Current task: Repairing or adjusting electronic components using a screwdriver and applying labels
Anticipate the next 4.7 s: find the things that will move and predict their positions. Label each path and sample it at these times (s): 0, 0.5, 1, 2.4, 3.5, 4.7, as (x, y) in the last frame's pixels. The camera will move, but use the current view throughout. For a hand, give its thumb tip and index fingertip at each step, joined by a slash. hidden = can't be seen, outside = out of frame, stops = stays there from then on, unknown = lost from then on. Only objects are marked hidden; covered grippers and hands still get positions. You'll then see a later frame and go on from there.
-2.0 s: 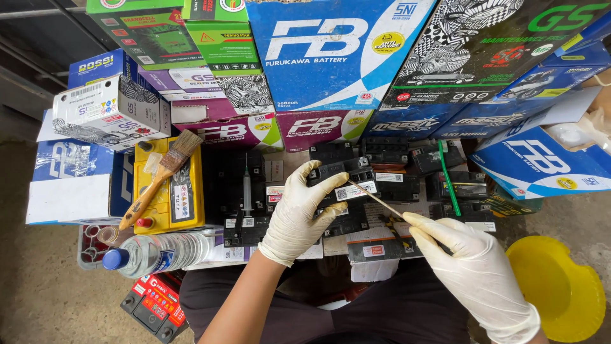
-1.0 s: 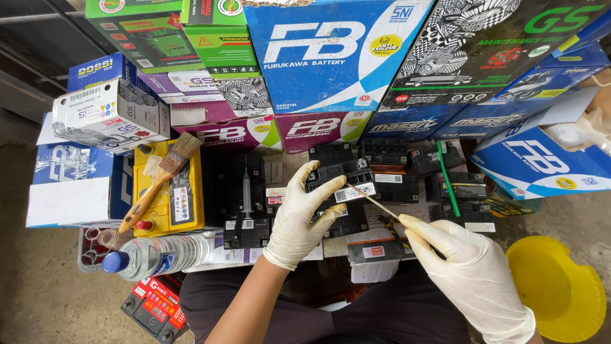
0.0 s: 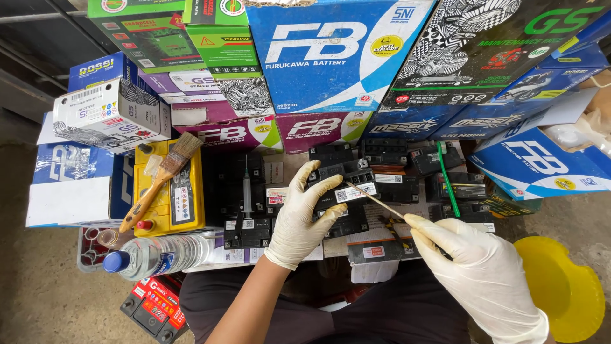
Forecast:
flathead screwdriver: (397, 213) (400, 206) (398, 202) (395, 212) (385, 210) (386, 210)
left hand: (342, 207)/(337, 179) (342, 207)/(336, 178) (341, 208)/(336, 178) (336, 195)/(333, 186) (279, 227)/(276, 222) (267, 221)/(264, 209)
right hand: (421, 235)/(408, 214) (432, 223)/(415, 209) (425, 223)/(407, 205) (411, 227)/(401, 212) (402, 227)/(392, 209) (405, 227)/(393, 210)

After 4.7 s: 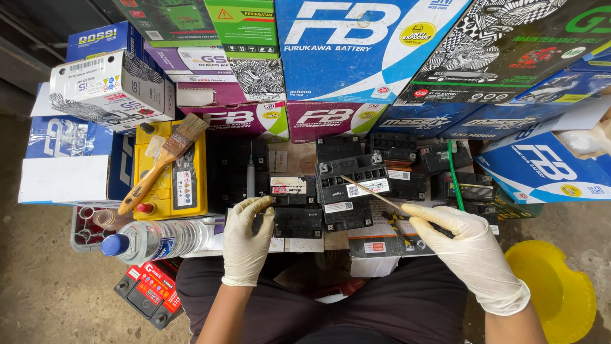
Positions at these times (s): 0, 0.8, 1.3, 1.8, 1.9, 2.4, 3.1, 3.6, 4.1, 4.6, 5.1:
flathead screwdriver: (397, 206) (397, 201) (399, 196) (398, 189) (402, 192) (399, 208) (404, 205) (403, 200) (404, 198) (393, 207) (376, 224)
left hand: (271, 211)/(269, 198) (334, 198)/(326, 164) (335, 197)/(333, 167) (335, 197)/(341, 170) (334, 197)/(342, 170) (336, 196)/(344, 171) (337, 198)/(341, 173) (337, 198)/(339, 173) (337, 197)/(342, 174) (330, 193)/(332, 176) (314, 204)/(313, 204)
right hand: (416, 225)/(405, 206) (432, 219)/(412, 200) (432, 209)/(432, 216) (425, 200)/(417, 186) (446, 210)/(418, 188) (417, 231)/(406, 210) (429, 229)/(417, 208) (429, 219)/(413, 198) (423, 213)/(410, 198) (409, 223)/(400, 207) (395, 240)/(384, 226)

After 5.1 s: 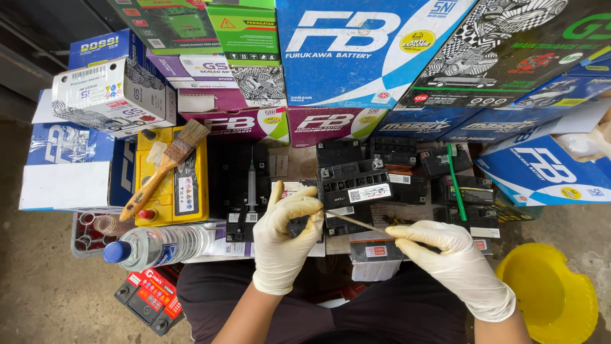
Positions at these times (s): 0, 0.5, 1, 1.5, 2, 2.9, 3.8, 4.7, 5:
flathead screwdriver: (380, 229) (388, 226) (398, 228) (399, 227) (402, 224) (402, 202) (362, 194) (379, 226) (379, 224)
left hand: (318, 211)/(318, 211) (303, 228)/(311, 214) (306, 225)/(313, 207) (305, 227)/(310, 208) (297, 228)/(296, 208) (337, 207)/(326, 170) (335, 208)/(334, 176) stops
right hand: (399, 245)/(388, 232) (405, 247)/(396, 230) (417, 249)/(410, 234) (418, 249)/(410, 231) (420, 247)/(413, 229) (435, 222)/(415, 202) (397, 204)/(393, 196) (394, 254)/(388, 227) (392, 249)/(386, 227)

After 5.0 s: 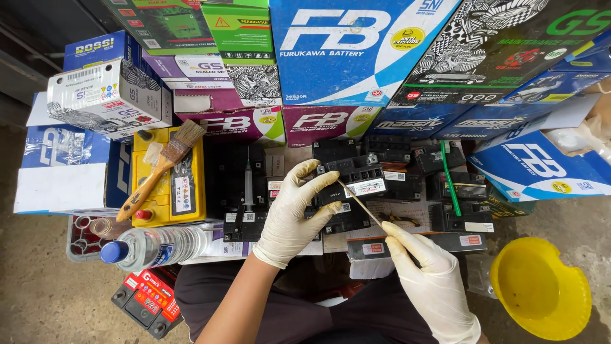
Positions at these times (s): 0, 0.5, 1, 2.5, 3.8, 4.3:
left hand: (337, 205)/(335, 174) (337, 206)/(335, 176) (338, 206)/(334, 176) (329, 172)/(330, 168) (304, 222)/(304, 214) (291, 214)/(295, 203)
right hand: (392, 245)/(386, 224) (409, 241)/(398, 217) (396, 245)/(391, 223) (401, 236)/(396, 218) stops

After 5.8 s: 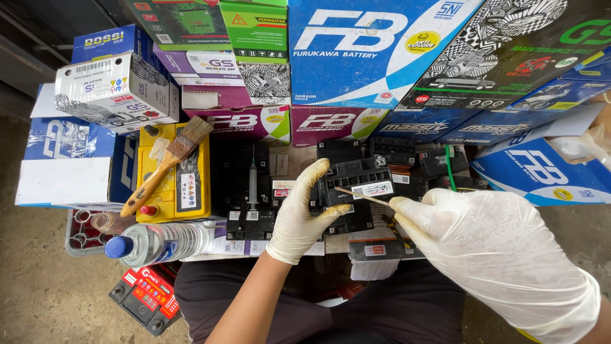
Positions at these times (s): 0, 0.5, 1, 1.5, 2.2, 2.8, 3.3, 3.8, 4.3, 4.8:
flathead screwdriver: (382, 202) (375, 199) (354, 193) (372, 223) (370, 228) (382, 229) stops
left hand: (344, 206)/(325, 163) (345, 207)/(325, 162) (347, 207)/(328, 169) (347, 208)/(333, 179) (346, 206)/(334, 178) (330, 202)/(331, 177) (329, 197)/(333, 180) (327, 191)/(334, 179) stops
right hand: (405, 216)/(404, 213) (399, 214)/(397, 204) (389, 199)/(388, 211) (406, 262)/(388, 242) (382, 250)/(382, 231) (401, 250)/(394, 228) (393, 246)/(387, 224) (390, 244)/(386, 227) (403, 247)/(395, 224) (396, 252)/(392, 229)

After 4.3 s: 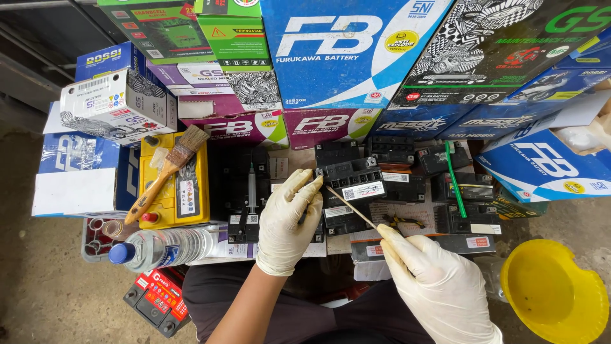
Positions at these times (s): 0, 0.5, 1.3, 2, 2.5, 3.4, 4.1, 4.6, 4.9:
right hand: (393, 247)/(384, 224) (386, 252)/(381, 229) (380, 250)/(376, 231) (389, 249)/(383, 229) (383, 253)/(377, 230) (385, 250)/(379, 230) (388, 248)/(381, 229) (383, 247)/(375, 224) (381, 244)/(375, 225)

